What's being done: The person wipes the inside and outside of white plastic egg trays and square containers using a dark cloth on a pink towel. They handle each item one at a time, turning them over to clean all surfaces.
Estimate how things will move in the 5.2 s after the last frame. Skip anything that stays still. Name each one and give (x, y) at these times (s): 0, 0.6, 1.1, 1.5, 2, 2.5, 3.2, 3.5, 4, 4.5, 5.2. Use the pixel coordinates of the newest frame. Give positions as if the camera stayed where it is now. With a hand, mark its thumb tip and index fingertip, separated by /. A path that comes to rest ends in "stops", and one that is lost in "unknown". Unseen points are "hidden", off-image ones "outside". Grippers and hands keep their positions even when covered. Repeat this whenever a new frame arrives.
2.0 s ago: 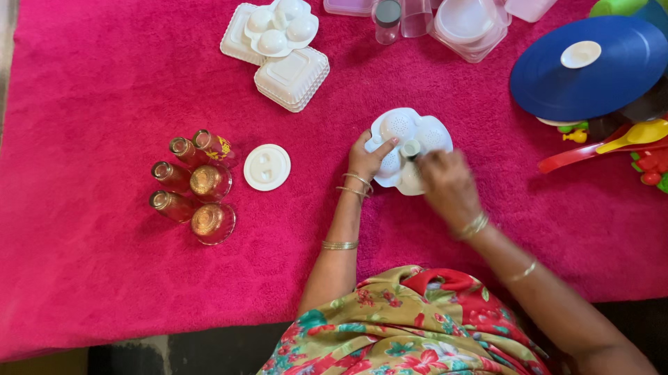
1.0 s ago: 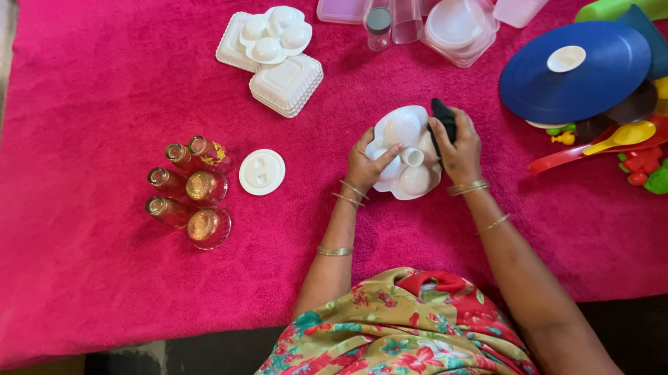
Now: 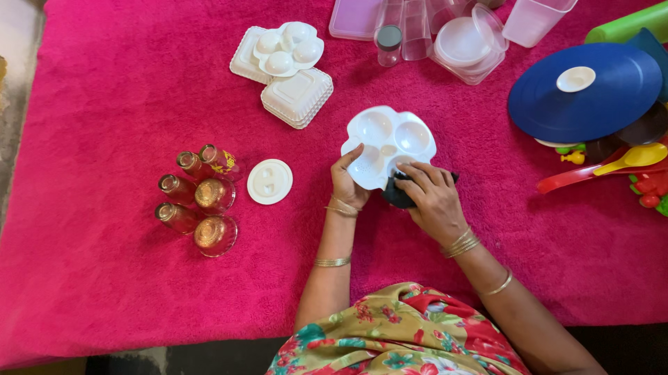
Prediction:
white four-cup plastic egg tray: (388, 149) (391, 151) (391, 153) (392, 153) (393, 153) (394, 152) (394, 152) (393, 152) (393, 148) (401, 146) (402, 147)
dark wiping cloth: (403, 191) (402, 174) (402, 184) (404, 191) (403, 188) (404, 184) (398, 197) (397, 195) (400, 190) (405, 187) (407, 203)
left hand: (358, 146)/(372, 140) (358, 146)/(376, 138) (357, 145)/(378, 137) (355, 142)/(378, 135) (354, 142)/(379, 134) (356, 143)/(380, 135) (352, 142)/(374, 133) (351, 143)/(374, 135) (353, 145)/(369, 134) (375, 148)/(386, 146) (368, 139)/(390, 137)
right hand: (409, 198)/(401, 182) (383, 204)/(399, 161) (393, 199)/(396, 176) (385, 201)/(396, 181) (387, 202)/(398, 180) (390, 200)/(400, 171) (386, 196)/(388, 186) (388, 195)/(387, 178) (390, 192)/(386, 178) (400, 191)/(392, 171) (392, 203)/(380, 180)

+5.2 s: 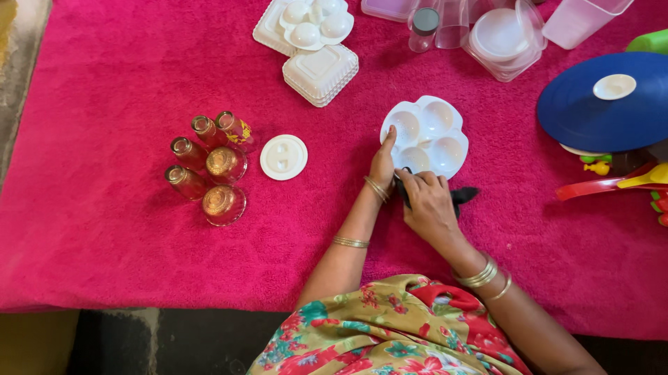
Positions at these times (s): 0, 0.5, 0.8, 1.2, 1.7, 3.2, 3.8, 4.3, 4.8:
white four-cup plastic egg tray: (424, 140) (428, 142) (426, 145) (421, 141) (423, 138) (414, 128) stops
dark wiping cloth: (426, 195) (418, 154) (419, 167) (423, 155) (424, 162) (429, 178) stops
right hand: (410, 194)/(401, 169) (400, 176)/(409, 144) (407, 190)/(409, 180) (408, 169)/(406, 161) (402, 187)/(406, 162) (406, 188)/(401, 162) (408, 187)/(406, 163) (407, 185)/(409, 149) (409, 188)/(407, 156)

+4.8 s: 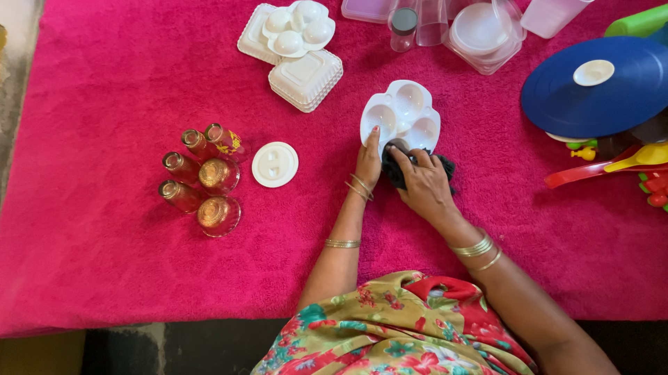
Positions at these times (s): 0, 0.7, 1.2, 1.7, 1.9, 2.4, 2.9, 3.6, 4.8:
white four-cup plastic egg tray: (400, 125) (408, 128) (402, 131) (433, 141) (436, 143) (412, 138) (425, 136) (419, 142) (418, 161)
dark wiping cloth: (416, 169) (425, 157) (418, 147) (442, 144) (455, 146) (431, 156) (436, 157) (431, 163) (443, 154)
left hand: (374, 130)/(395, 131) (375, 134)/(405, 125) (365, 133)/(394, 134) (429, 162)/(430, 138) (432, 168)/(431, 142) (401, 141)/(410, 134) (414, 148)/(418, 132) (411, 157)/(416, 137) (396, 145)/(418, 146)
right hand: (399, 182)/(395, 150) (420, 151)/(427, 140) (398, 166)/(391, 141) (438, 141)/(451, 130) (462, 128)/(469, 123) (421, 145)/(428, 134) (431, 144)/(442, 141) (424, 148)/(432, 150) (411, 160)/(424, 134)

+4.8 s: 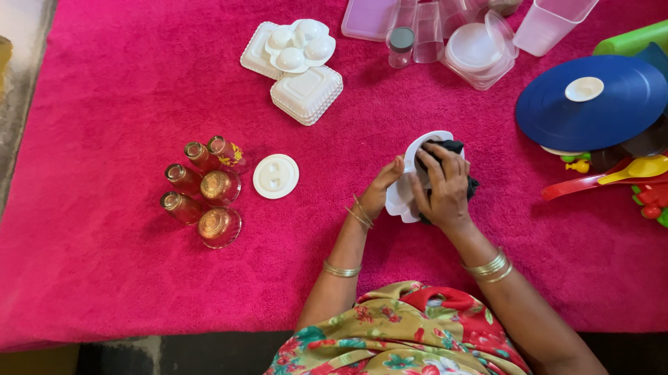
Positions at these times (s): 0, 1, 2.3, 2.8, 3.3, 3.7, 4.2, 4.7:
white four-cup plastic egg tray: (419, 176) (421, 162) (412, 156) (422, 150) (392, 151) (389, 148) stops
dark wiping cloth: (443, 170) (458, 168) (435, 188) (440, 184) (414, 189) (411, 191) (410, 184) (407, 185)
left hand: (397, 160)/(418, 161) (395, 159)/(408, 155) (377, 161)/(392, 149) (386, 149)/(393, 146) (345, 150)/(369, 136) (342, 149)/(365, 141) (341, 156)/(363, 140) (347, 164)/(366, 145)
right hand: (411, 175)/(424, 150) (478, 142)/(491, 134) (441, 155)/(438, 153) (448, 152)/(450, 150) (402, 194)/(383, 173) (391, 204)/(371, 182) (400, 193)/(403, 163) (400, 200)/(395, 176)

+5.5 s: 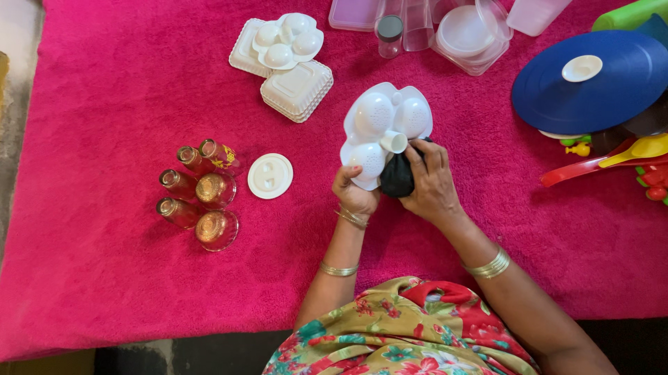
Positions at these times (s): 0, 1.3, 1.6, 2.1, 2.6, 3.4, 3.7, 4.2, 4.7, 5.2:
white four-cup plastic egg tray: (387, 138) (398, 146) (414, 149) (419, 158) (420, 160) (426, 172) (432, 175) (425, 178) (426, 171) (420, 169)
dark wiping cloth: (401, 173) (433, 164) (448, 159) (451, 161) (452, 161) (450, 164) (456, 174) (445, 159) (437, 148) (457, 151)
left hand: (355, 168)/(367, 138) (354, 153)/(372, 136) (391, 155)/(392, 142) (408, 165)/(405, 150) (415, 172)/(413, 153) (422, 186)/(430, 160) (435, 192)/(430, 169) (435, 187)/(427, 163) (429, 184)/(422, 157) (417, 166)/(395, 147)
right hand: (398, 183)/(406, 142) (426, 157)/(448, 125) (466, 129)/(462, 123) (465, 124)/(461, 132) (468, 129)/(460, 137) (421, 171)/(455, 138) (464, 128)/(458, 135) (438, 122)/(443, 129) (415, 152)/(444, 114) (437, 153)/(450, 126)

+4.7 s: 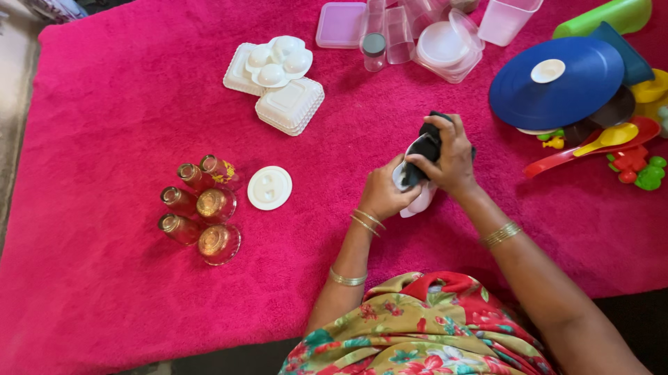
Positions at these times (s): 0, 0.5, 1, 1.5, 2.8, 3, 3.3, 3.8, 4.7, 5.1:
white four-cup plastic egg tray: (419, 174) (412, 174) (406, 171) (401, 160) (399, 166) (400, 166) (404, 169) (398, 160) (403, 165) (415, 165)
dark wiping cloth: (427, 152) (446, 156) (443, 188) (420, 167) (397, 179) (404, 184) (412, 187) (417, 172) (437, 144) (438, 159)
left hand: (422, 186)/(414, 162) (410, 171)/(388, 154) (343, 151)/(372, 136) (363, 146)/(386, 145) (353, 152)/(381, 154) (357, 152)/(383, 154) (358, 152)/(381, 153) (353, 151)/(371, 146) (387, 158)/(385, 148) (390, 155)/(398, 139)
right hand: (408, 157)/(431, 120) (428, 158)/(438, 133) (419, 190)/(422, 186) (440, 149)/(448, 136) (375, 209)/(373, 178) (379, 202)/(382, 186) (377, 206)/(380, 194) (391, 185)/(414, 154) (410, 155)/(417, 138) (446, 148)/(454, 137)

